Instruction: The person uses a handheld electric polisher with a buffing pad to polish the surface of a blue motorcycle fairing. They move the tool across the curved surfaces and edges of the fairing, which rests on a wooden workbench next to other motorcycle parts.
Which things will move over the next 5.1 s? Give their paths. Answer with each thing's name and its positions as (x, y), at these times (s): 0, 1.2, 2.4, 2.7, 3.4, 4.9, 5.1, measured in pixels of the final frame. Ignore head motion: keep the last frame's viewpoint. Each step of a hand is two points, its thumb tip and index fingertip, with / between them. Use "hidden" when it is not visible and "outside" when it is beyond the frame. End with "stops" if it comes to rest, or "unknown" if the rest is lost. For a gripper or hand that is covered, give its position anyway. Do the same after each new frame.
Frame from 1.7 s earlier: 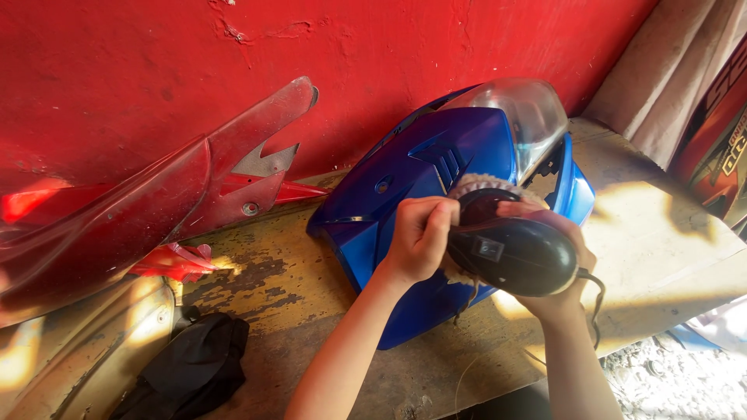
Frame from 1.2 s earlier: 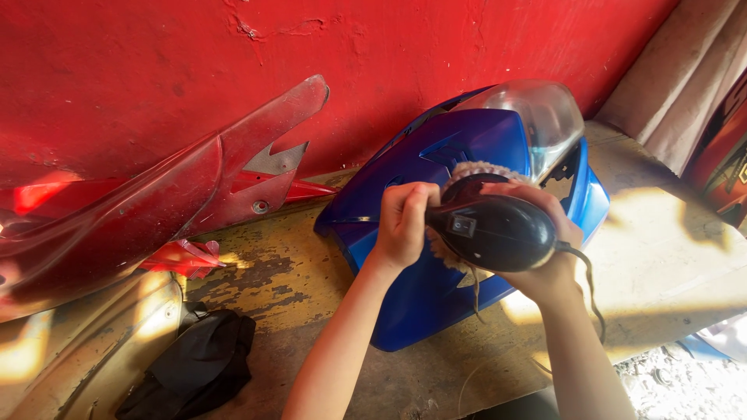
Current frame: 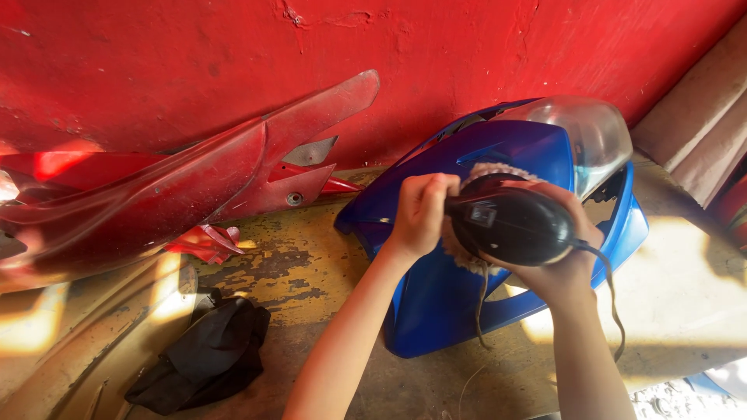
black electric polisher with buffing pad: (504, 222) (464, 209) (445, 226) (426, 230) (481, 241) (576, 192) (609, 212)
left hand: (438, 172)/(440, 206) (396, 166)/(408, 200) (371, 190)/(386, 220) (352, 198)/(373, 222) (407, 202)/(418, 228) (509, 139)/(503, 175) (543, 155)/(532, 187)
right hand: (475, 245)/(526, 186) (436, 231)/(476, 174) (420, 250)/(451, 192) (405, 256)/(430, 193) (463, 258)/(497, 207) (542, 214)/(613, 158) (572, 236)/(646, 179)

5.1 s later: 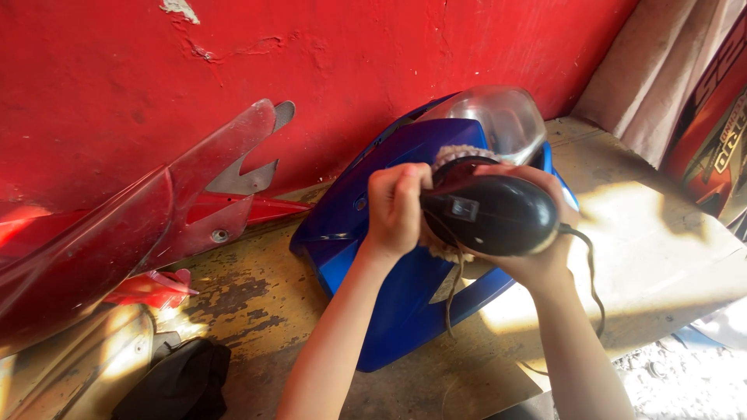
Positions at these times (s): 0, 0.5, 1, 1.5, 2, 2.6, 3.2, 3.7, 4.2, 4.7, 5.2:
black electric polisher with buffing pad: (482, 210) (503, 184) (514, 154) (501, 135) (496, 133) (459, 118) (446, 112) (429, 114) (399, 122) (373, 133) (355, 146)
left hand: (411, 166)/(417, 196) (435, 142)/(441, 174) (451, 105)/(460, 134) (434, 91)/(447, 120) (422, 92)/(443, 116) (387, 81)/(415, 88) (371, 79)/(401, 87) (356, 81)/(388, 94) (326, 92)/(363, 102) (309, 111)/(341, 118) (290, 129)/(318, 130)
right hand: (455, 237)/(506, 174) (476, 209)/(533, 147) (483, 172)/(544, 121) (471, 152)/(524, 98) (462, 153)/(512, 98) (429, 135)/(469, 76) (412, 131)/(446, 71) (396, 134)/(429, 76) (369, 145)/(393, 85) (347, 154)/(366, 97) (325, 167)/(346, 114)

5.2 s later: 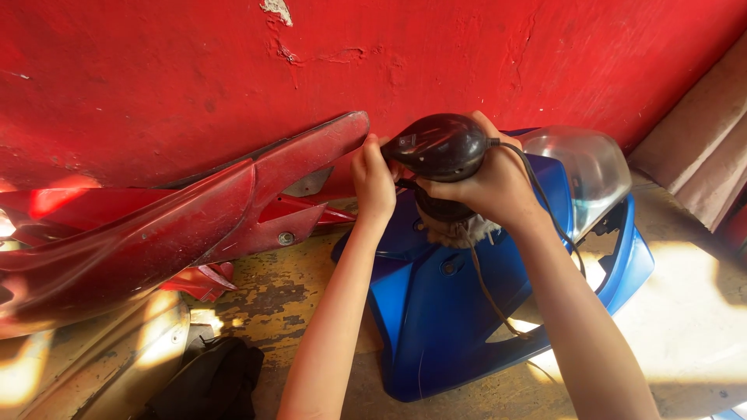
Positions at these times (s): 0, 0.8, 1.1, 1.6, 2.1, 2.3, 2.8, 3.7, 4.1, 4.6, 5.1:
black electric polisher with buffing pad: (444, 166) (420, 194) (412, 202) (414, 234) (458, 261) (494, 288) (522, 351) outside outside outside outside
left hand: (371, 137)/(396, 141) (349, 176)/(372, 175) (345, 186)/(367, 190) (345, 210)/(369, 217) (385, 226)/(399, 239) (418, 249)/(421, 268) (448, 313)/(438, 325) outside outside outside outside
right hand: (424, 187)/(452, 135) (402, 221)/(418, 161) (395, 228)/(413, 166) (404, 263)/(420, 200) (440, 286)/(470, 225) (468, 308)/(506, 255) (497, 350)/(529, 318) outside/(608, 413) outside outside outside

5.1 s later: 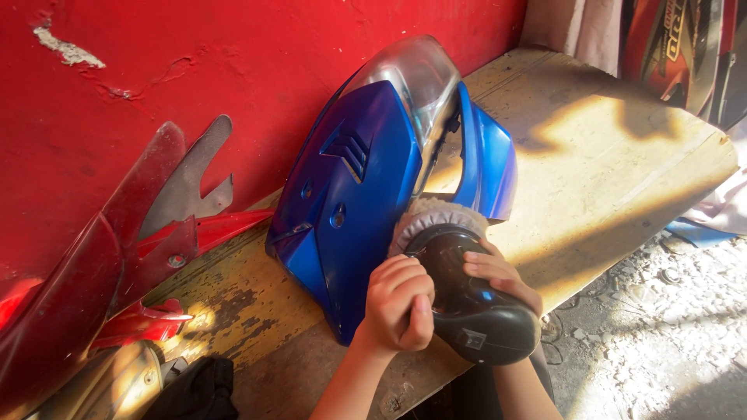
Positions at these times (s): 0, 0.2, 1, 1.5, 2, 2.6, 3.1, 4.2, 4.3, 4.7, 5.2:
black electric polisher with buffing pad: (465, 289) (482, 296) (508, 270) (514, 259) (519, 238) (526, 209) (541, 206) (562, 244) (562, 241) (572, 248) (577, 232)
left hand: (433, 300)/(423, 306) (453, 308)/(441, 311) (482, 271)/(471, 276) (490, 255)/(477, 259) (490, 234)/(476, 240) (427, 197)/(431, 183) (441, 231)/(429, 225) (585, 210)/(590, 226) (585, 206)/(593, 224) (589, 218)/(544, 247) (598, 200)/(558, 229)
right hand: (482, 297)/(499, 286) (495, 301)/(515, 293) (529, 271)/(546, 267) (517, 259)/(552, 251) (521, 250)/(551, 234) (511, 237)/(571, 199) (530, 225)/(595, 192) (541, 268)/(584, 234) (542, 263)/(586, 228) (551, 261)/(584, 227) (562, 245)/(597, 217)

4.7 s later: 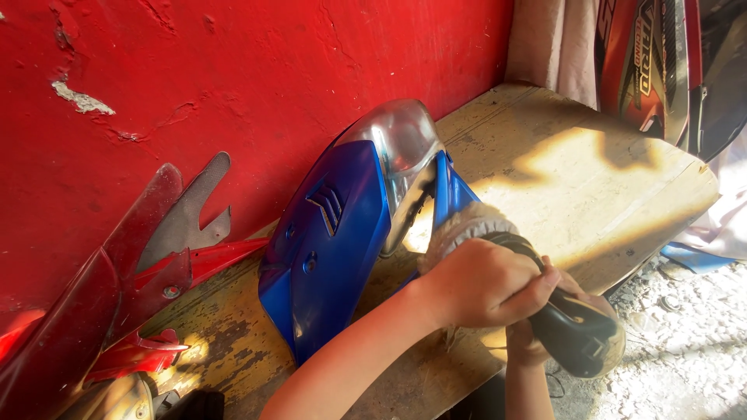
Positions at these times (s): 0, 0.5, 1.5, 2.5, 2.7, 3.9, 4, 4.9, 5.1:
black electric polisher with buffing pad: (543, 301) (548, 284) (551, 210) (540, 191) (551, 193) (580, 278) (576, 292) (592, 306) (595, 301)
left hand: (550, 279)/(513, 301) (559, 260)/(526, 283) (535, 151)/(529, 182) (483, 112)/(495, 164) (509, 119)/(516, 164) (590, 242)/(566, 269) (584, 252)/(540, 278) (613, 265)/(562, 287) (619, 257)/(561, 278)
right hand: (526, 310)/(559, 274) (537, 294)/(572, 263) (527, 222)/(577, 185) (505, 198)/(552, 150) (517, 198)/(568, 161) (556, 294)/(600, 270) (549, 302)/(595, 276) (567, 309)/(623, 292) (570, 305)/(624, 289)

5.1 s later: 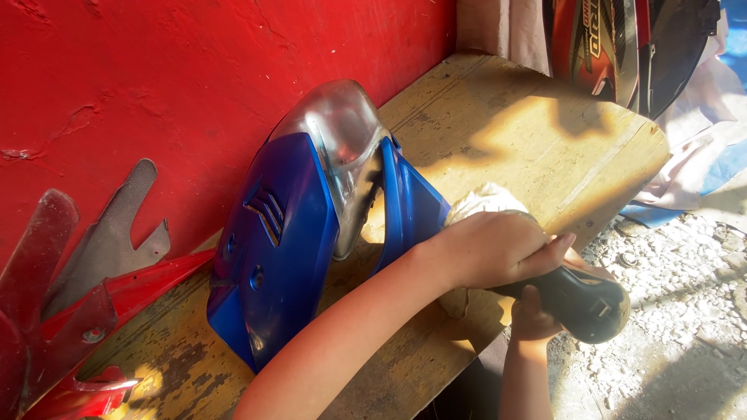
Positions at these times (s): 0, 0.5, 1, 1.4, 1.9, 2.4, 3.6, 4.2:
black electric polisher with buffing pad: (551, 286) (550, 278) (547, 276) (552, 284) (542, 272) (486, 233) (423, 172) (340, 153)
left hand: (568, 243)/(515, 267) (560, 237)/(522, 260) (546, 232)/(518, 252) (550, 243)/(522, 263) (531, 222)/(518, 249) (429, 183)/(436, 227) (319, 104)/(381, 135) (227, 100)/(308, 123)
right hand: (528, 291)/(578, 266) (531, 281)/(577, 256) (526, 275)/(574, 255) (529, 281)/(573, 260) (516, 276)/(568, 239) (461, 246)/(534, 204) (398, 189)/(452, 120) (304, 182)/(327, 98)

